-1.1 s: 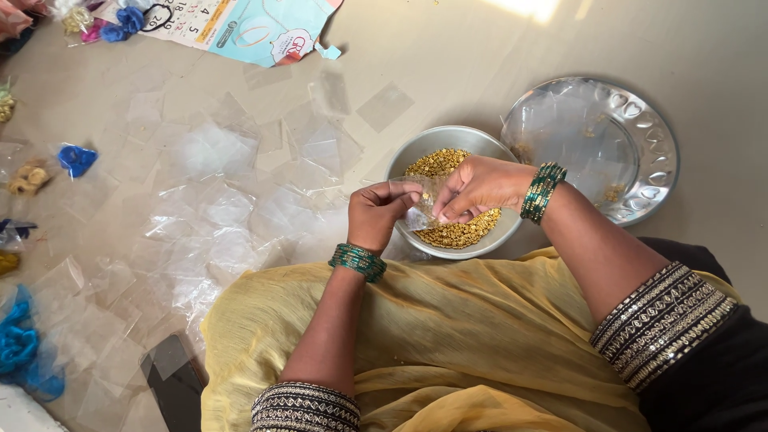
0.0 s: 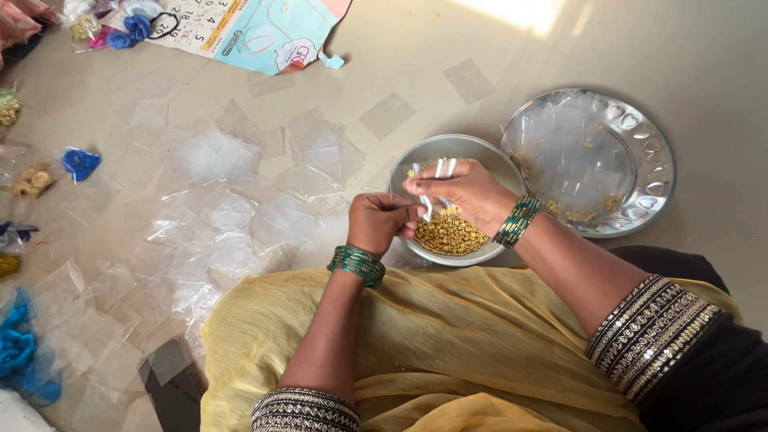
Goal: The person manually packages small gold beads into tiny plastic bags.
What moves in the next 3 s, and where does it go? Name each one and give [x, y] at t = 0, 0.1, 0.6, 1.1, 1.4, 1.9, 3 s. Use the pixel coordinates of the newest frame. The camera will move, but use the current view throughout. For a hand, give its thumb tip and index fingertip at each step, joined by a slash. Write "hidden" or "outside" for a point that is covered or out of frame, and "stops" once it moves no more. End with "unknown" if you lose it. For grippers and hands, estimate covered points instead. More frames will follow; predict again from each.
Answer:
small clear plastic bag with gold beads: [426, 191] [423, 195] [422, 193] [420, 182] [420, 179] [407, 176] [404, 174]
left hand: [419, 206]/[418, 210] [419, 212]/[422, 213] [402, 198]/[409, 197] [405, 191]/[403, 193] [408, 194]/[407, 195] [421, 208]/[424, 199] [409, 192]/[417, 188]
right hand: [418, 187]/[410, 184] [421, 182]/[413, 179] [438, 167]/[430, 163] [452, 173]/[443, 170] [455, 167]/[447, 167] [443, 163]/[433, 163] [439, 168]/[429, 166]

